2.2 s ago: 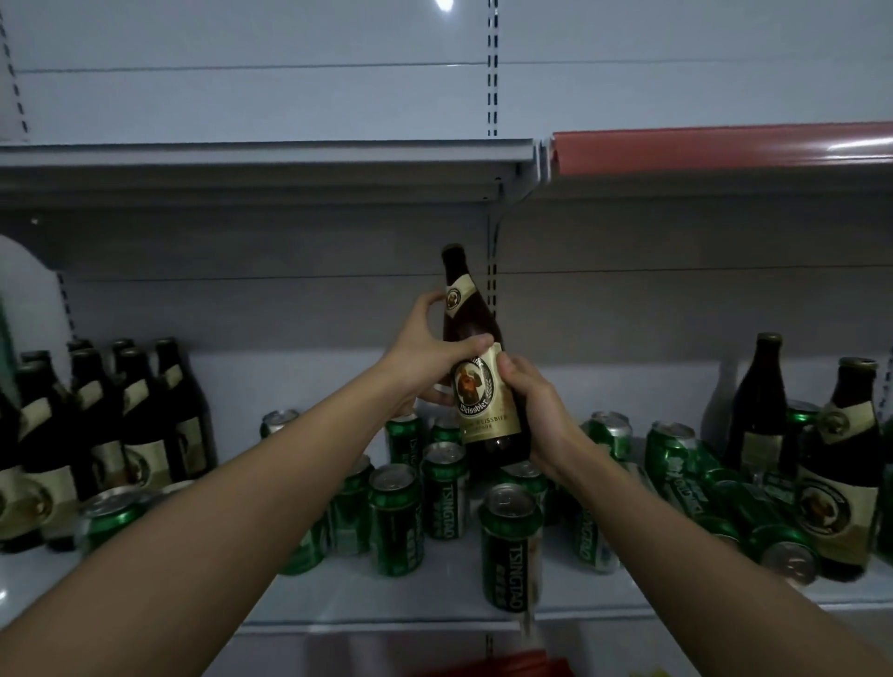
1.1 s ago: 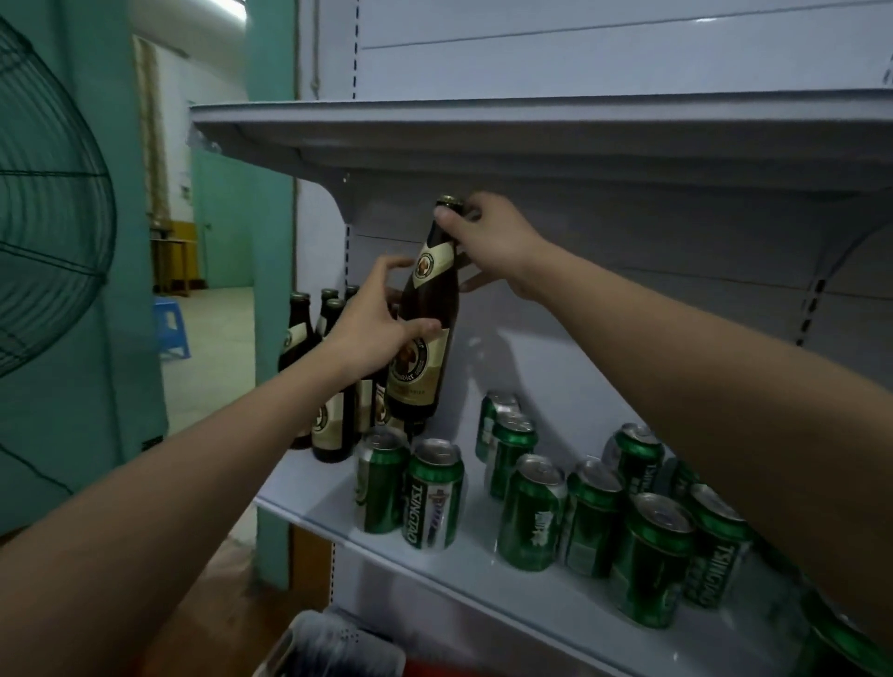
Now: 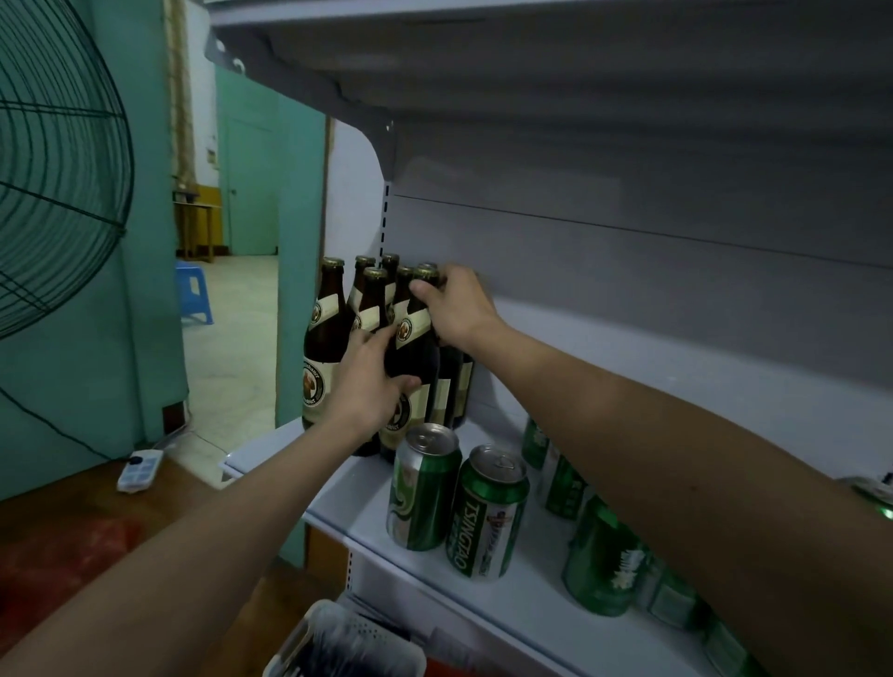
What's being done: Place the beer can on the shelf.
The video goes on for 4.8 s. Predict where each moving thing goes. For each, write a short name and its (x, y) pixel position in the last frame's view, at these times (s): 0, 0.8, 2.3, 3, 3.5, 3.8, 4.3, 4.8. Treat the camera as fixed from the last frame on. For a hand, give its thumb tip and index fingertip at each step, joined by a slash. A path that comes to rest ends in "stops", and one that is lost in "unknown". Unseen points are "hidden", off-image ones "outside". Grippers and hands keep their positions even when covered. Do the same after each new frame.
left hand: (421, 377)/(395, 321) (474, 349)/(468, 321) outside outside outside outside outside outside
right hand: (410, 278)/(423, 292) (534, 265)/(529, 285) outside outside outside outside outside outside

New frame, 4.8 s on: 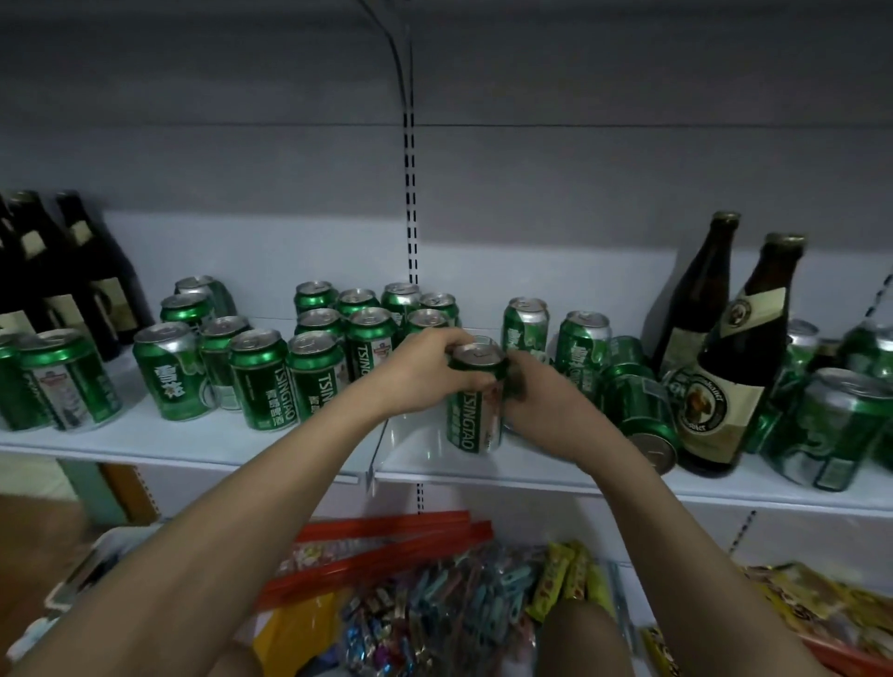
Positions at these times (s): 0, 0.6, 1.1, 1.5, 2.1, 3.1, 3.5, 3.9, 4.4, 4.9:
green Tsingtao beer can: (476, 396) (401, 372) (373, 367) (372, 360) (365, 357) stops
green Tsingtao beer can: (479, 370) (479, 370) (479, 370) (479, 370) (479, 376) (447, 369) (429, 364) (434, 375) (423, 370) (457, 362)
left hand: (494, 380)/(487, 355) (426, 359)/(413, 338) (381, 346)/(374, 328) (363, 342)/(368, 304) (456, 391)/(463, 357) (452, 368)/(418, 341) (425, 356)/(400, 339) (419, 362)/(406, 350) (425, 369)/(393, 344) (441, 389)/(430, 342)
right hand: (496, 394)/(486, 365) (396, 392)/(426, 333) (363, 384)/(393, 329) (368, 378)/(391, 326) (499, 355)/(472, 336) (471, 391)/(456, 346) (426, 375)/(427, 354) (434, 377)/(449, 354) (421, 403)/(447, 353) (459, 386)/(473, 363)

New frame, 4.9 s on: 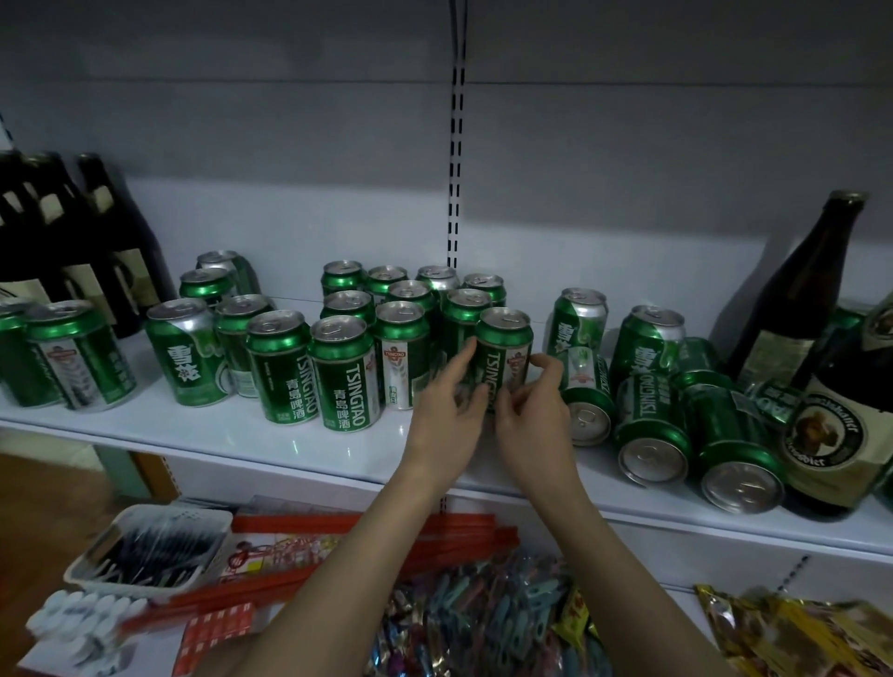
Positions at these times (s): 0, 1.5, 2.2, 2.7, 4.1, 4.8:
green Tsingtao beer can: (501, 357) (253, 397) (223, 376) stops
green Tsingtao beer can: (586, 398) (586, 398) (586, 398) (585, 400) (452, 375) (378, 422)
left hand: (483, 388)/(473, 333) (258, 394)/(207, 347) (485, 361)/(479, 319) (598, 396)/(567, 366) (470, 346)/(471, 295) (421, 372)/(428, 318)
right hand: (504, 386)/(523, 360) (273, 426)/(286, 376) (522, 325)/(508, 322) (617, 376)/(551, 362) (456, 367)/(460, 341) (397, 406)/(417, 363)

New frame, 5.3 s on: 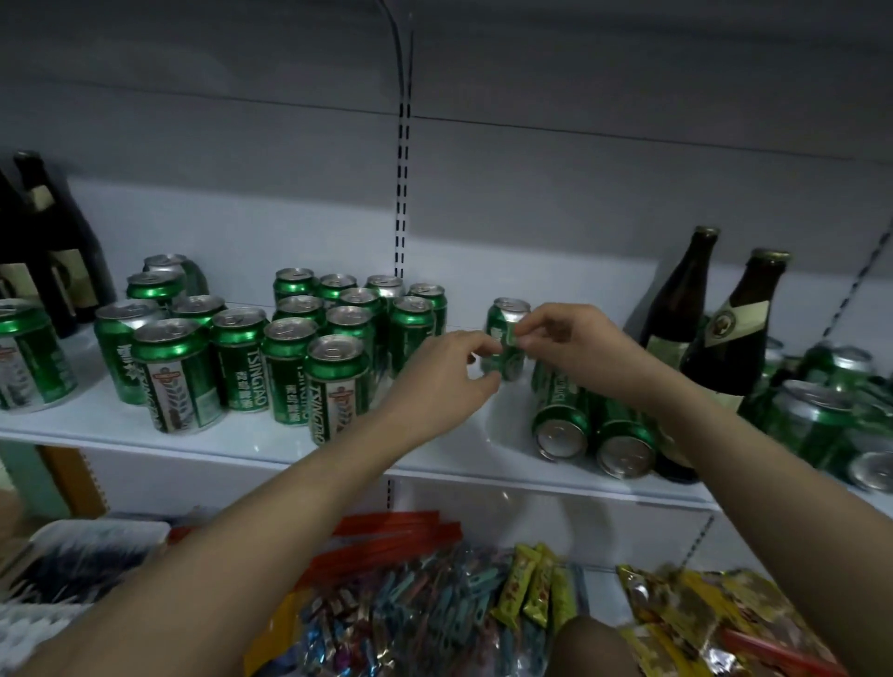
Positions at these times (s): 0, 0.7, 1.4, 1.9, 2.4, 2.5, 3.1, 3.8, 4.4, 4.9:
green Tsingtao beer can: (561, 416) (563, 412) (531, 397) (445, 388) (408, 391) stops
green Tsingtao beer can: (625, 434) (625, 434) (625, 434) (625, 434) (625, 434) (625, 434) (625, 434) (577, 400) (487, 393) (457, 377)
left hand: (500, 371)/(503, 346) (577, 418)/(560, 387) (524, 375)/(512, 366) (477, 375)/(471, 322) (431, 372)/(439, 330) (427, 371)/(439, 330) (575, 394)/(562, 359) (581, 426)/(563, 384) (530, 373)/(517, 339) (531, 387)/(558, 353)
right hand: (521, 339)/(513, 336) (592, 395)/(541, 381) (539, 426)/(506, 376) (442, 409)/(455, 368) (401, 402)/(419, 365) (400, 404)/(419, 365) (607, 372)/(566, 346) (571, 443)/(554, 372) (484, 396)/(490, 388) (515, 406)/(501, 390)

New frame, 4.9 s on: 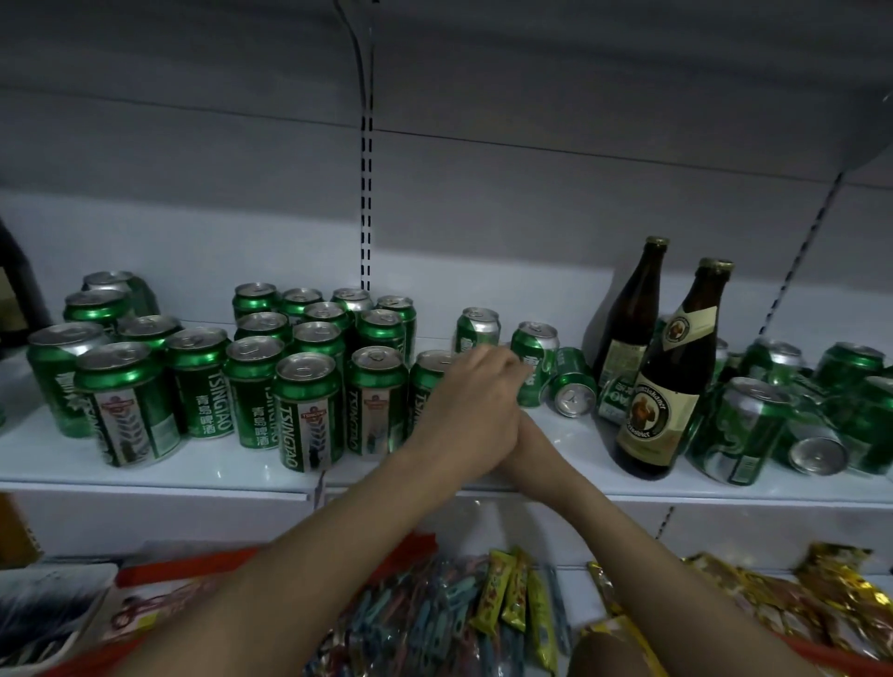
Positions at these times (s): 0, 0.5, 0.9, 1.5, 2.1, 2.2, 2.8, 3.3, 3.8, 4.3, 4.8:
brown beer bottle with cream label: (674, 373) (674, 373) (674, 373) (674, 373) (662, 369) (642, 367) (530, 343) stops
green Tsingtao beer can: (571, 382) (571, 382) (571, 382) (571, 382) (571, 382) (571, 382) (571, 382) (571, 382) (589, 387) (583, 386) (599, 363)
left hand: (504, 397)/(529, 362) (525, 452)/(525, 431) (522, 450)/(526, 419) (636, 384)/(605, 347) (697, 356)/(661, 305) (674, 354)/(643, 305) (545, 329)/(521, 293) (593, 315)/(587, 274) (604, 400)/(581, 367) (601, 400)/(572, 372) (603, 365)/(587, 330)
right hand: (488, 416)/(474, 400) (544, 442)/(533, 443) (549, 441)/(540, 437) (707, 411)/(720, 382) (640, 414)/(699, 357) (618, 412)/(675, 353) (510, 384)/(545, 324) (594, 315)/(590, 298) (599, 360)/(557, 348) (594, 398)/(549, 372) (599, 377)/(562, 337)

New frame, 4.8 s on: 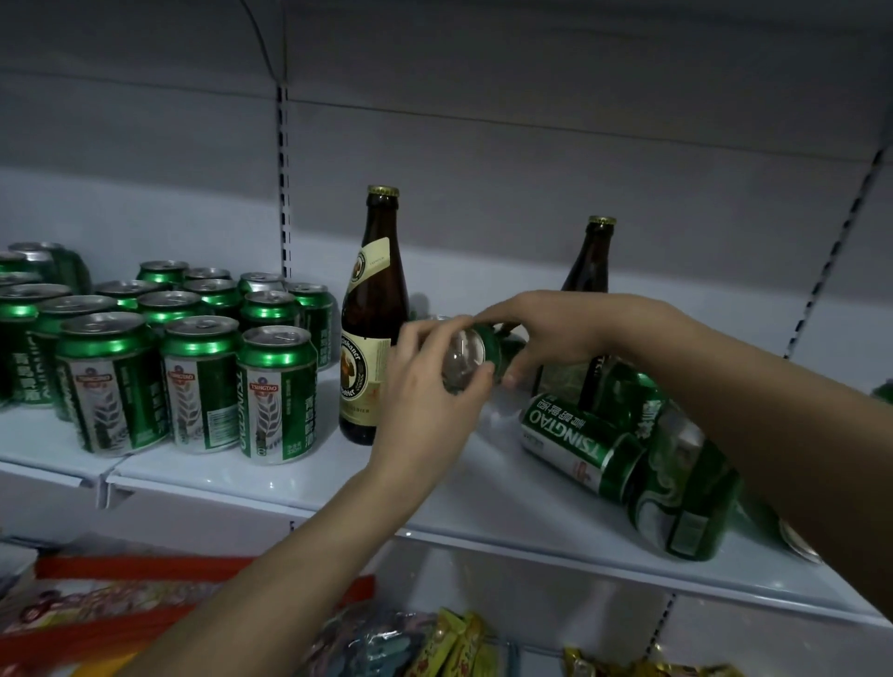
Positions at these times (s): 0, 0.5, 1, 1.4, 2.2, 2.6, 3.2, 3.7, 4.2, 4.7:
green Tsingtao beer can: (477, 357) (438, 408) (409, 421) (405, 409) stops
green Tsingtao beer can: (583, 445) (583, 445) (583, 445) (583, 445) (597, 457) (591, 439) (525, 396) (543, 400) (638, 416) (638, 416)
green and silver Snow beer can: (685, 483) (685, 483) (685, 483) (685, 483) (685, 483) (685, 483) (685, 483) (685, 483) (729, 489) (641, 429)
left hand: (488, 363)/(472, 316) (454, 348)/(455, 334) (428, 365)/(432, 348) (528, 366)/(534, 343) (572, 477)/(580, 405) (564, 458)/(564, 390) (529, 408)/(504, 388) (542, 394)/(511, 331) (733, 488)/(693, 382) (629, 424)/(609, 343)
right hand: (497, 383)/(467, 334) (436, 409)/(429, 382) (394, 432)/(395, 403) (523, 385)/(521, 364) (580, 489)/(589, 429) (577, 461)/(589, 401) (503, 381)/(522, 346) (537, 305)/(547, 286) (707, 437)/(686, 410) (606, 385)/(619, 375)

